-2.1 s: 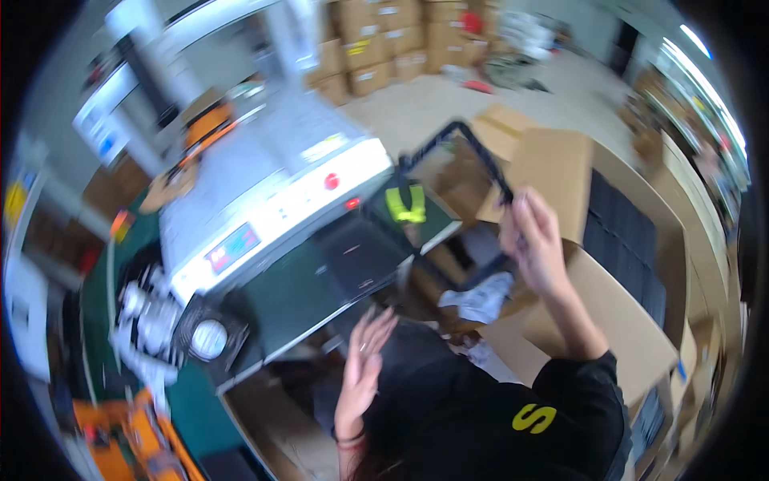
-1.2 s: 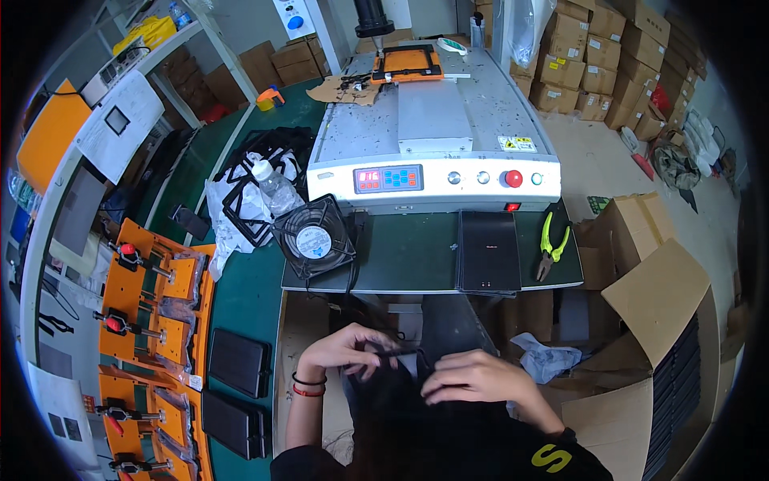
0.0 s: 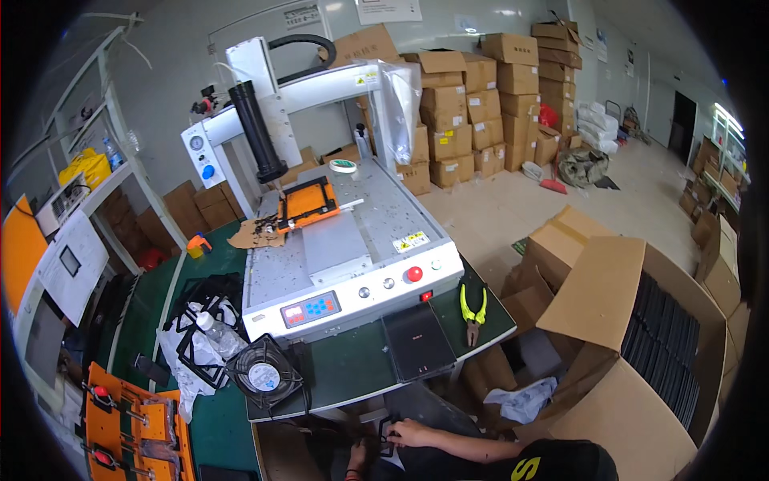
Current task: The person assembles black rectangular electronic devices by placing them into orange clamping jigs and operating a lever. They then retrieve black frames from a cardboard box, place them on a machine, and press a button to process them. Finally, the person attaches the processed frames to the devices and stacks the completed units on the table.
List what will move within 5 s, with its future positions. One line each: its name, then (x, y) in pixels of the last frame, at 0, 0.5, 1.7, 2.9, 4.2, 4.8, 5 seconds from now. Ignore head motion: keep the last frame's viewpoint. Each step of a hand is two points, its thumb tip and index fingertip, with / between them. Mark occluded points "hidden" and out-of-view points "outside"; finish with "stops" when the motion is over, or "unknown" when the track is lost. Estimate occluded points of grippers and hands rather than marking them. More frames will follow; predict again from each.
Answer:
black rectangular plastic frame: (379, 441) (380, 441) (378, 440) (388, 429) (306, 235) stops
black rectangular plastic frame: (305, 202) (305, 202) (305, 202) (313, 218) (235, 467) (257, 447) (294, 420)
left hand: (367, 439)/(374, 439) (369, 439)/(377, 439) (368, 440)/(375, 440) (332, 209)/(275, 186) (260, 480)/outside (275, 464)/(209, 459) (327, 439)/(243, 425)
right hand: (386, 437)/(388, 437) (385, 438)/(386, 436) (388, 441)/(387, 438) (393, 438)/(388, 435) (307, 247)/(319, 240) (441, 292)/(442, 261) (437, 282)/(427, 250)

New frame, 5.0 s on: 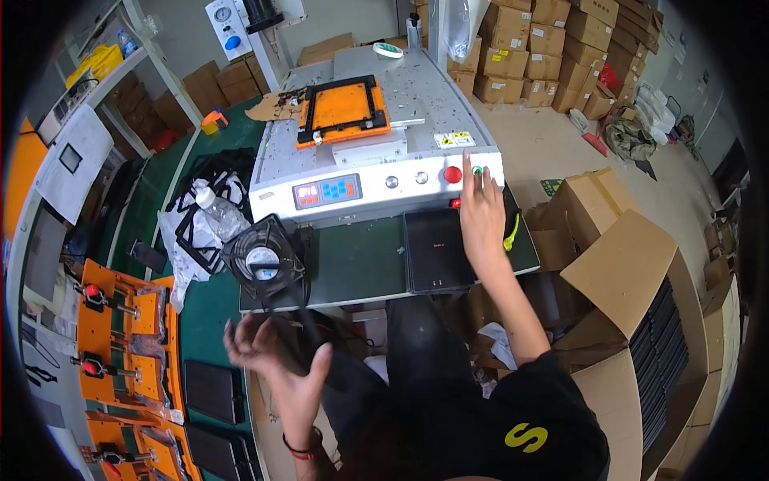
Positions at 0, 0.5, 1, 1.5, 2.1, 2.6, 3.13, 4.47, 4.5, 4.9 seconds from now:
black rectangular plastic frame: (288, 325) (381, 337) (373, 380) (349, 376) (334, 338) (337, 344) (340, 343) (229, 381) (230, 386) (214, 431)
black tablet back panel with logo: (437, 249) (437, 249) (437, 249) (437, 249) (358, 332) (337, 340) (339, 342) (217, 396) (217, 401) (199, 443)
left hand: (321, 349)/(230, 323) (399, 381)/(300, 341) (365, 389)/(406, 362) (327, 385)/(369, 342) (322, 376)/(347, 310) (325, 376)/(355, 318) (334, 371)/(364, 327) (237, 422)/(222, 412) (237, 428)/(223, 419) (221, 468)/(213, 465)
right hand: (473, 192)/(472, 154) (433, 315)/(356, 239) (399, 309)/(316, 338) (427, 292)/(469, 242) (389, 395)/(387, 326) (363, 405)/(356, 341) (363, 403)/(357, 340) (286, 404)/(286, 396) (280, 413)/(285, 410) (245, 444)/(229, 426)

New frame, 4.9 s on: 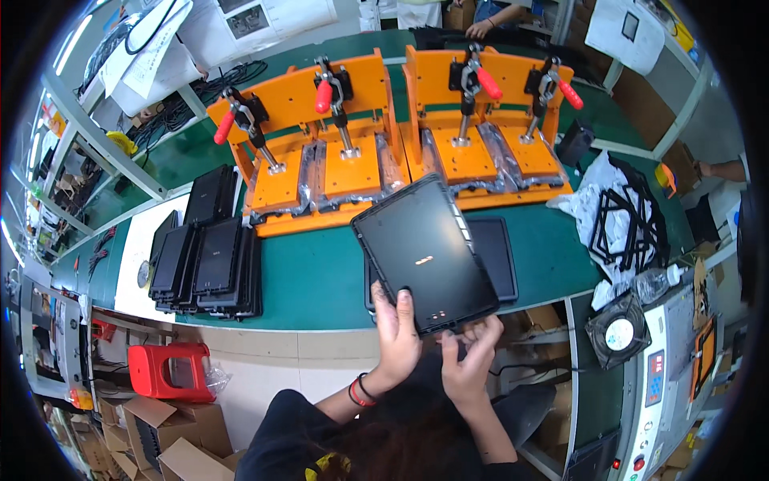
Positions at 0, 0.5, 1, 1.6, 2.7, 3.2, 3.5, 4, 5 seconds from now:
black rectangular plastic frame: (424, 256) (406, 226) (453, 259) (380, 220) (439, 258) (434, 266) (437, 268) (434, 272) (362, 217)
black tablet back panel with logo: (424, 256) (406, 226) (453, 259) (380, 220) (440, 257) (434, 266) (437, 268) (435, 272) (362, 217)
assembled black tablet shell: hidden hidden hidden hidden (366, 180) (363, 184) (358, 185) (366, 184) (314, 280)
red-handled toggle clamp lever: (323, 96) (323, 96) (335, 15) (323, 32) stops
left hand: (401, 292)/(392, 270) (334, 232)/(313, 203) (373, 5)/outside (307, 170)/(304, 163) (355, 194)/(362, 178) (371, 190)/(336, 168) (350, 197)/(329, 187) (354, 197)/(350, 195) (303, 328)/(303, 317)
right hand: (447, 330)/(471, 313) (413, 293)/(411, 278) (464, 314)/(458, 306) (395, 248)/(391, 241) (461, 286)/(460, 276) (456, 298)/(454, 290) (457, 302)/(453, 293) (462, 304)/(460, 294) (367, 239)/(365, 230)

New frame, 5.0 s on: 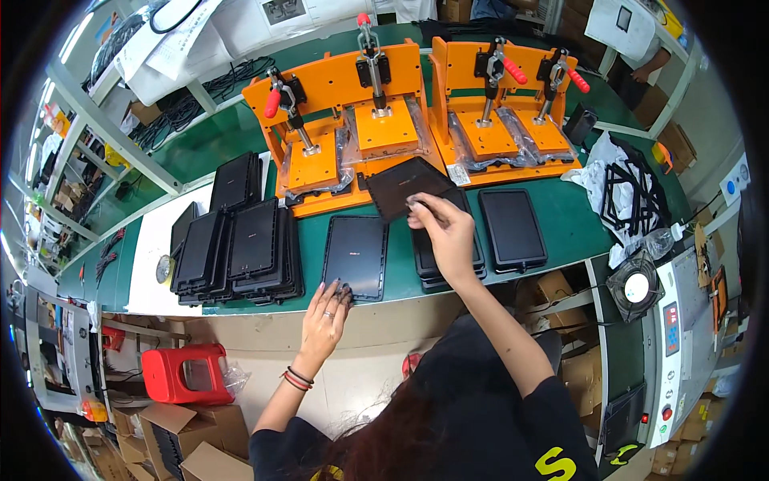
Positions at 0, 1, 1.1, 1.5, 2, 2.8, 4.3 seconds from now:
black rectangular plastic frame: (410, 188) (392, 174) (393, 172) (389, 171) (387, 170) (391, 167) hidden
black tablet back panel with logo: (410, 188) (392, 174) (393, 172) (389, 171) (387, 170) (391, 167) hidden
assembled black tablet shell: (356, 256) (355, 251) (355, 251) (355, 251) (355, 251) (355, 251) (440, 209)
red-handled toggle clamp lever: (364, 20) (364, 20) (364, 20) (364, 20) (364, 20) (364, 21) (379, 75)
left hand: (347, 305)/(347, 294) (364, 288)/(353, 270) (368, 287)/(357, 270) (359, 289)/(350, 272) (336, 295)/(323, 281) (333, 297)/(323, 284) (455, 225)/(398, 160)
right hand: (417, 207)/(413, 199) (387, 184)/(388, 182) (389, 182)/(389, 180) (387, 179)/(385, 177) (380, 196)/(384, 187) outside/(374, 6) (573, 255)/(566, 245)

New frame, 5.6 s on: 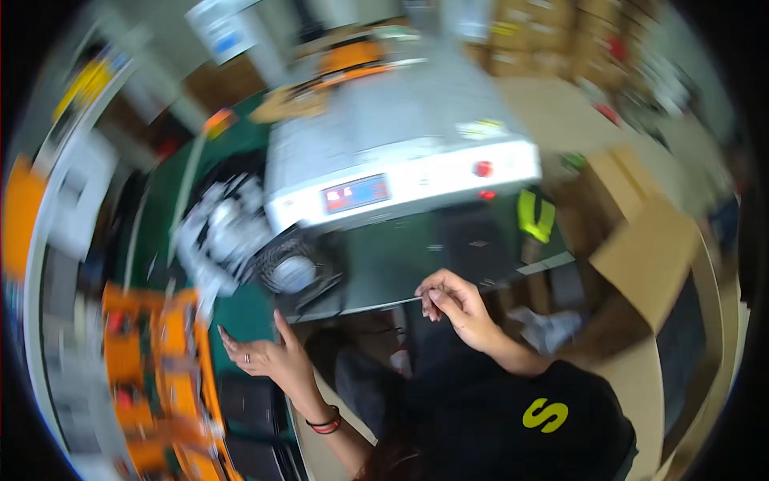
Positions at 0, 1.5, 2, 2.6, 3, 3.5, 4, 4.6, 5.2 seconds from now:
black rectangular plastic frame: (352, 58) (352, 58) (352, 58) (352, 58) (352, 58) (352, 58) (352, 58) (354, 85) (201, 262)
black rectangular plastic frame: hidden (636, 253) (395, 335) (433, 290) (422, 279) (427, 268) (492, 223) (535, 220) (401, 68)
left hand: (274, 316)/(222, 335) (409, 256)/(408, 224) (309, 341)/(313, 268) (323, 253)/(369, 212) (366, 251)/(402, 232) (382, 249)/(409, 238) (363, 190)/(331, 171) (385, 84)/(320, 61) (267, 316)/(132, 277)
right hand: (435, 291)/(425, 291) (677, 278)/(657, 276) (468, 344)/(447, 321) (470, 315)/(461, 310) (462, 311)/(456, 302) (462, 309)/(457, 301) (508, 286)/(497, 281) (533, 287)/(526, 282) (397, 102)/(389, 96)

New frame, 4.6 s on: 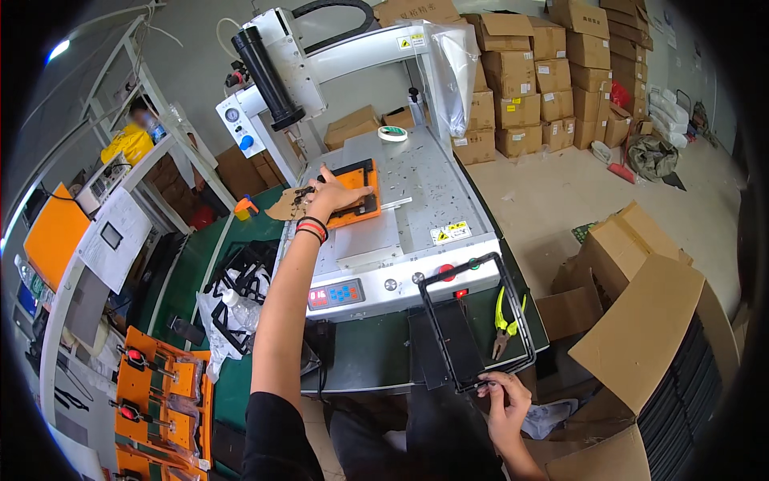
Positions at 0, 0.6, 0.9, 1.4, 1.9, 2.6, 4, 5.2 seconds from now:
black rectangular plastic frame: (346, 192) (191, 337) (258, 457) (260, 443) (272, 428) (366, 420) (316, 419) (323, 425)
black rectangular plastic frame: (476, 322) (343, 197) (332, 214) (323, 226) (316, 225) stops
black tablet back panel with logo: (446, 343) (446, 343) (446, 343) (446, 343) (446, 343) (446, 343) (385, 388) (330, 420)
left hand: (371, 191)/(318, 168) (227, 375)/(151, 331) (276, 475)/(213, 448) (281, 465)/(222, 442) (287, 452)/(235, 428) (403, 466)/(320, 420) (298, 453)/(332, 392) (308, 454)/(352, 400)
right hand: (491, 381)/(483, 376) (360, 219)/(357, 212) (339, 222)/(340, 219) (343, 230)/(352, 213) (477, 300)/(493, 267) (400, 419)/(355, 341) (406, 443)/(407, 388) (360, 468)/(341, 423)

